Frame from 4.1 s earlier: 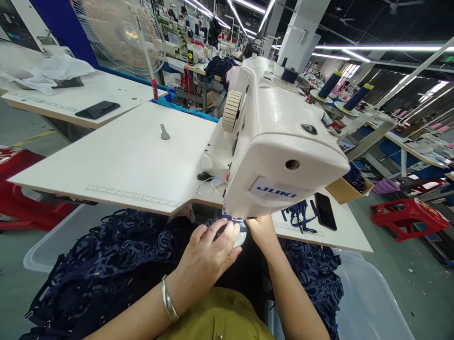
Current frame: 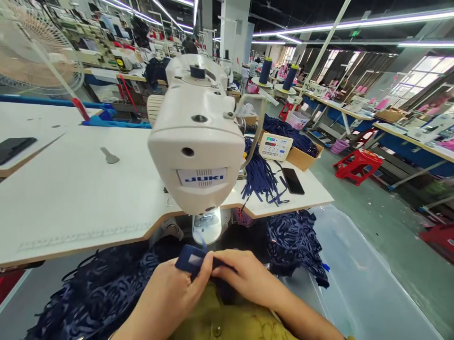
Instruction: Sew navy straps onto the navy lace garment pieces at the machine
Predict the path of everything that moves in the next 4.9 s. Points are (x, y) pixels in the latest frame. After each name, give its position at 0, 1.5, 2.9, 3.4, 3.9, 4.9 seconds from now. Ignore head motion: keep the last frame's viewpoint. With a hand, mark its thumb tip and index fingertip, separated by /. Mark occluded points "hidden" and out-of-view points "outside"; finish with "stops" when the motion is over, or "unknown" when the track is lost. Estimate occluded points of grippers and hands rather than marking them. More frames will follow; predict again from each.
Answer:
navy lace garment piece: (206, 266) (218, 236) (216, 233) (227, 240) (220, 260) (220, 251)
right hand: (213, 275)/(205, 264) (218, 214)/(215, 224) (221, 215)/(216, 215) (239, 223)/(238, 224) (212, 222)/(215, 224) (219, 211)/(219, 213)

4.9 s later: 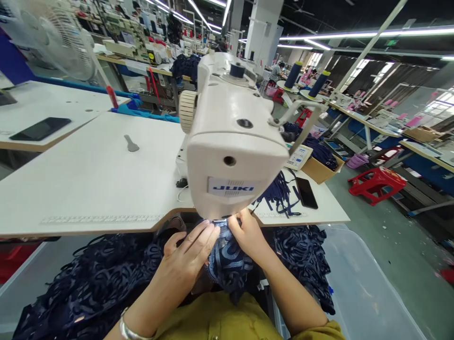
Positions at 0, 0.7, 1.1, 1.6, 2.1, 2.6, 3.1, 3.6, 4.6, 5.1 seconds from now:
navy lace garment piece: (228, 260) (233, 254) (231, 255) (229, 248) (226, 250) (225, 246) stops
navy strap with slider: hidden (279, 185) (274, 192) (245, 206) (242, 211) (239, 215) (231, 218) hidden hidden hidden
left hand: (203, 252)/(220, 233) (206, 249)/(224, 230) (202, 251)/(220, 237) (225, 265)/(224, 237) (206, 258)/(227, 244) (209, 257)/(229, 244) (216, 254)/(233, 240) (218, 251)/(228, 232) (225, 243)/(224, 226) (223, 246)/(226, 230)
right hand: (230, 216)/(229, 217) (279, 183)/(278, 180) (272, 193)/(271, 201) (235, 211)/(231, 213) (228, 221)/(231, 219) (227, 220)/(229, 219) (233, 216)/(229, 214) (227, 210)/(220, 216) (221, 206)/(213, 198) (223, 209)/(215, 206)

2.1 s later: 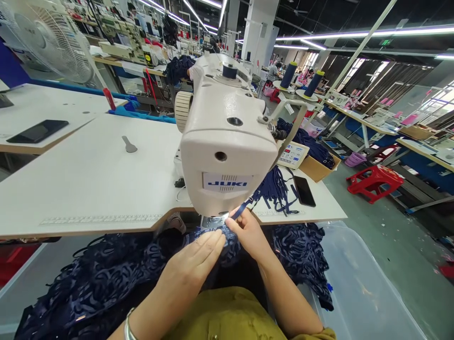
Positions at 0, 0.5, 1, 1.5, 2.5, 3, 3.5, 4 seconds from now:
navy strap with slider: (240, 210) (238, 213) (230, 217) hidden hidden hidden hidden hidden
left hand: (206, 255)/(226, 241) (209, 254)/(229, 242) (215, 251)/(232, 237) (218, 248)/(227, 230) (224, 240)/(224, 224) (222, 244)/(225, 228) stops
right hand: (227, 219)/(230, 218) (226, 218)/(228, 217) (232, 214)/(228, 213) (226, 209)/(219, 214) (220, 205)/(212, 197) (223, 208)/(214, 205) (223, 205)/(218, 209) (224, 205)/(216, 203)

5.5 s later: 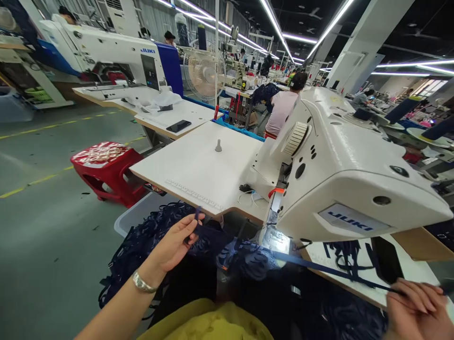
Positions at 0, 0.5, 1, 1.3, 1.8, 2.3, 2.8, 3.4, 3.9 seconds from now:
navy lace garment piece: (238, 257) (275, 280) (270, 285) (272, 290) (268, 288) (268, 279) (273, 286) (273, 281) (273, 264)
navy strap with slider: (330, 270) (282, 269) (273, 275) (277, 278) (286, 285) (289, 267) (311, 292) (306, 270) (302, 242)
left hand: (201, 220)/(204, 217) (269, 266)/(275, 263) (270, 272)/(269, 275) (272, 280)/(272, 286) (273, 289)/(269, 293) (279, 276)/(271, 271) (279, 283)/(282, 280) (282, 276)/(276, 269) (268, 268)/(281, 259)
right hand: (426, 279)/(435, 292) (293, 275)/(285, 268) (280, 279)/(273, 279) (281, 279)/(278, 279) (293, 273)/(287, 269) (299, 281)/(286, 279) (297, 280)/(292, 282) (291, 272)/(285, 271) (285, 251)/(285, 248)

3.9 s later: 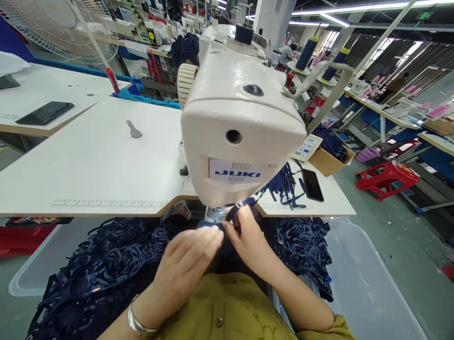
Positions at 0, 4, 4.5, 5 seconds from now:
navy lace garment piece: (216, 241) (215, 245) (236, 259) (239, 262)
right hand: (227, 222)/(227, 219) (234, 251)/(230, 256) (238, 227)/(245, 240) (234, 229)/(237, 238)

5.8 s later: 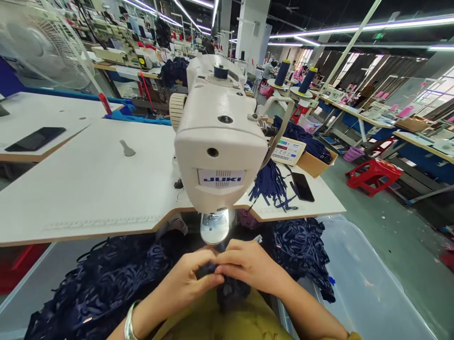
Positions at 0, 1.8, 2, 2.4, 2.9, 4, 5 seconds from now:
navy lace garment piece: (228, 281) (226, 243) (226, 242) (224, 240) (228, 238) (222, 240) (222, 239)
left hand: (221, 274)/(220, 264) (213, 234)/(220, 220) (212, 235)/(219, 221) (209, 234)/(217, 221) (219, 240)/(221, 221) (208, 241)/(220, 225) (203, 240)/(219, 223)
right hand: (219, 265)/(213, 265) (229, 209)/(224, 209) (228, 210)/(223, 211) (228, 209)/(221, 210) (231, 208)/(230, 211) (230, 210)/(232, 213) (234, 213)/(231, 219)

